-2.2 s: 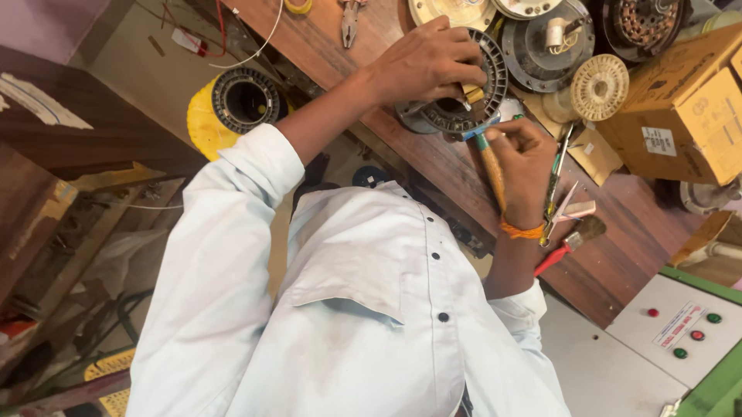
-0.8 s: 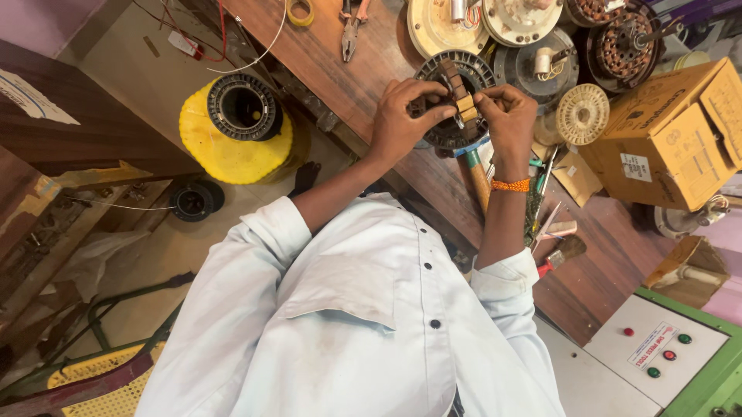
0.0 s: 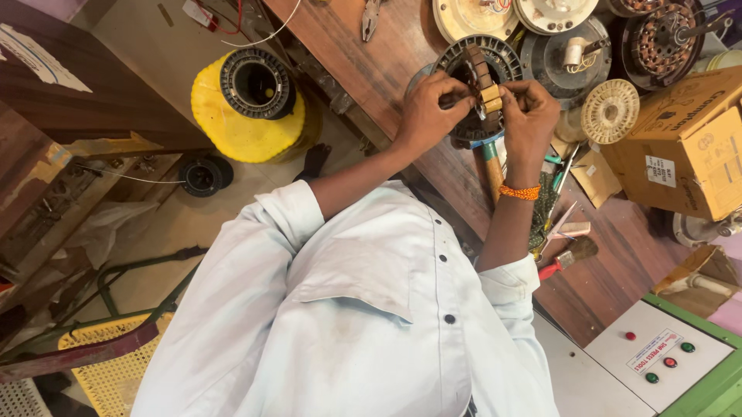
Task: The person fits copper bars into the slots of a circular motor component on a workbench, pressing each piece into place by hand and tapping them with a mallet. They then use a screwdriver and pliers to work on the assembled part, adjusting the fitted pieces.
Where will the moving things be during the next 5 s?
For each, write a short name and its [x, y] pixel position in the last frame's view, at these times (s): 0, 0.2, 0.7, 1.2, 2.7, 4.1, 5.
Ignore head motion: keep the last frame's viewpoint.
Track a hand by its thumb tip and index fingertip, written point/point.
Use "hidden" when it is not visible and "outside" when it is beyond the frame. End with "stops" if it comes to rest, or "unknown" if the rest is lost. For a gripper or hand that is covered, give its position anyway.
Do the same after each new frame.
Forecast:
metal stator with shaft: [483, 81] [488, 81] [478, 96] [475, 97] [474, 93] [481, 85] [474, 102]
left hand: [472, 102]/[465, 98] [475, 96]/[469, 94] [468, 110]/[493, 94] [456, 97]/[495, 86] [464, 99]/[490, 92] [467, 101]/[458, 52] [470, 109]/[501, 98]
right hand: [499, 83]/[501, 83] [508, 86]/[507, 86] [506, 122]/[508, 120] [449, 124]/[445, 120] [470, 121]/[470, 116] [508, 78]/[510, 83] [431, 130]/[433, 129]

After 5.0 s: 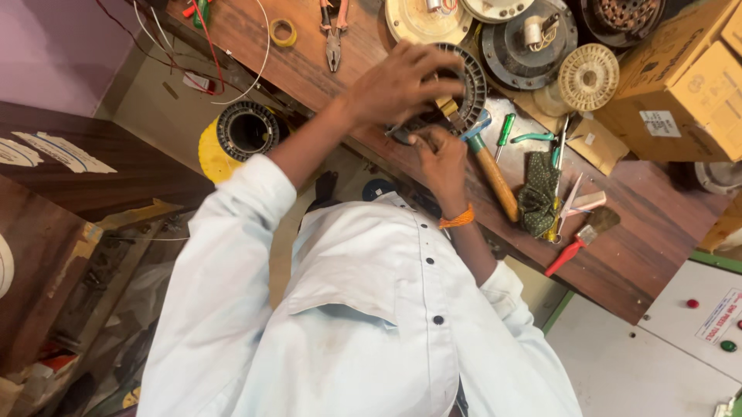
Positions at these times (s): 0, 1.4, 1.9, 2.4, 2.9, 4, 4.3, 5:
metal stator with shaft: [443, 102] [448, 107] [433, 96] [435, 93] [438, 86] [442, 98] [443, 99] [441, 88]
left hand: [442, 108]/[466, 92] [426, 119]/[452, 96] [421, 104]/[443, 91] [428, 112]/[450, 91] [425, 118]/[422, 115] [435, 111]/[455, 92] [435, 102]/[463, 91] [425, 112]/[424, 113]
right hand: [413, 136]/[415, 136] [480, 101]/[483, 106] [427, 134]/[429, 138] [404, 138]/[410, 141] [455, 102]/[457, 106] [473, 143]/[470, 142] [444, 139]/[444, 133] [457, 113]/[456, 110]

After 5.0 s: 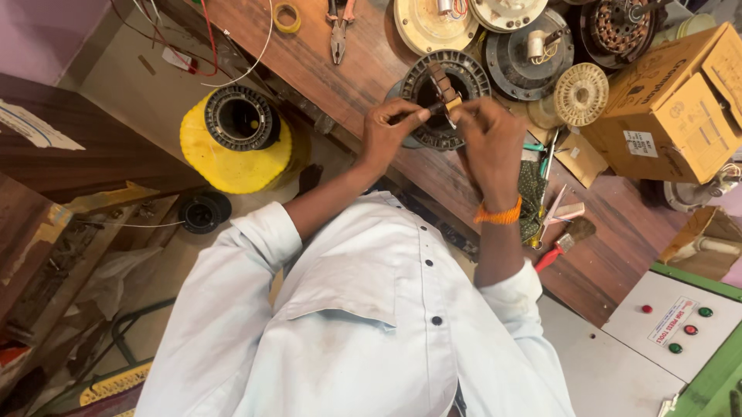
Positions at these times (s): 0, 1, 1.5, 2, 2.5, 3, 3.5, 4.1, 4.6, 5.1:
metal stator with shaft: [446, 93] [455, 113] [439, 103] [439, 98] [442, 68] [442, 67] [441, 60] [443, 67] [448, 73] [458, 74]
curved yellowish strip: [453, 105] [453, 105] [453, 105] [454, 108] [458, 72] [453, 69] [454, 63] [457, 68] [465, 67] [478, 71]
left hand: [427, 114]/[426, 115] [439, 131]/[469, 103] [432, 121]/[454, 107] [439, 111]/[464, 89] [422, 87]/[442, 50] [433, 90]/[448, 53] [449, 73]/[453, 46] [440, 89]/[455, 41] [453, 90]/[459, 56] [465, 91]/[468, 64]
right hand: [460, 118]/[459, 115] [485, 110]/[487, 107] [434, 143]/[433, 139] [399, 149]/[398, 147] [435, 185]/[437, 177] [478, 121]/[478, 111] [486, 145]/[480, 142] [466, 79]/[475, 57] [479, 71]/[493, 71] [491, 79]/[495, 83]

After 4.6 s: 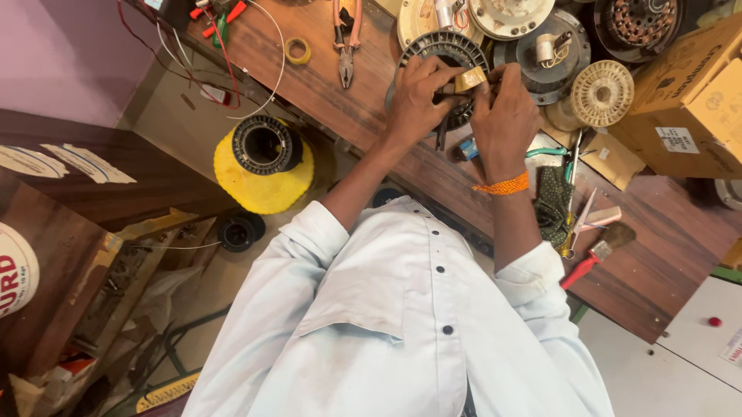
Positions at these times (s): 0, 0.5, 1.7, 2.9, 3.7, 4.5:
curved yellowish strip: [470, 79] [484, 82] [482, 93] [486, 98] [499, 93] [498, 95]
left hand: [460, 101]/[463, 68] [472, 101]/[473, 75] [468, 102]/[477, 74] [466, 98]/[482, 69] [473, 101]/[489, 68] [484, 108]/[493, 65]
right hand: [483, 81]/[498, 80] [497, 88]/[501, 91] [486, 102]/[490, 108] [479, 99]/[483, 96] [479, 135]/[481, 130] [490, 87]/[498, 85]

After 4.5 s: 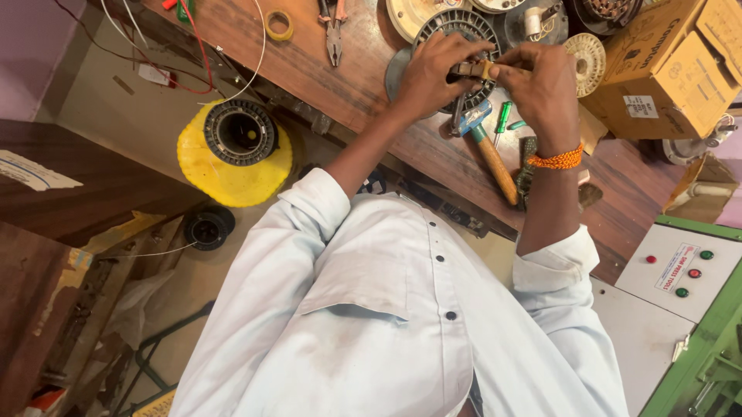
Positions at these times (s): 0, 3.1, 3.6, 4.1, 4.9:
curved yellowish strip: [488, 71] [500, 149] stops
left hand: [487, 84]/[499, 42] [364, 218]/[369, 206] unknown
right hand: [493, 63]/[499, 61] [520, 232]/[520, 230] [522, 212]/[521, 209] [509, 236]/[509, 233] [474, 271]/[472, 274]

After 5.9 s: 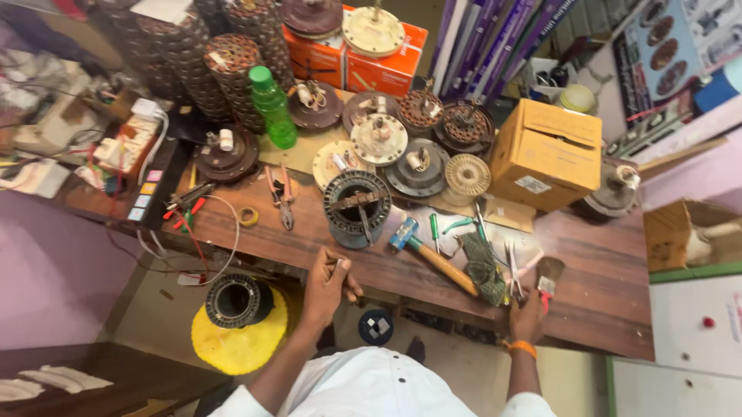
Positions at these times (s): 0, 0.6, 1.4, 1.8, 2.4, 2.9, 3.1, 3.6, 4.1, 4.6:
steel scissors: [514, 273] [522, 339] [407, 297] [411, 293] [414, 287] [478, 243] [444, 254] [435, 276] [430, 275] [403, 275]
small white paper piece: [394, 311] [379, 261] [388, 263] [391, 262] [394, 257] [390, 260] [398, 290] [389, 282] [381, 274] [372, 266]
left hand: [348, 261]/[345, 262] [375, 263]/[377, 255] [384, 258]/[385, 257] [387, 256]/[388, 257] [390, 250]/[389, 251] [393, 259]/[395, 245] [398, 289]/[391, 276] [391, 292]/[388, 289] [388, 298]/[388, 289] [368, 268]/[369, 261]
right hand: [512, 289]/[528, 277] [505, 334]/[516, 320] [413, 350]/[396, 326] [414, 346]/[399, 323] [422, 342]/[407, 318] [441, 289]/[432, 272] [407, 289]/[407, 269] [392, 301]/[397, 287] [390, 291]/[396, 282] [394, 311]/[389, 295]

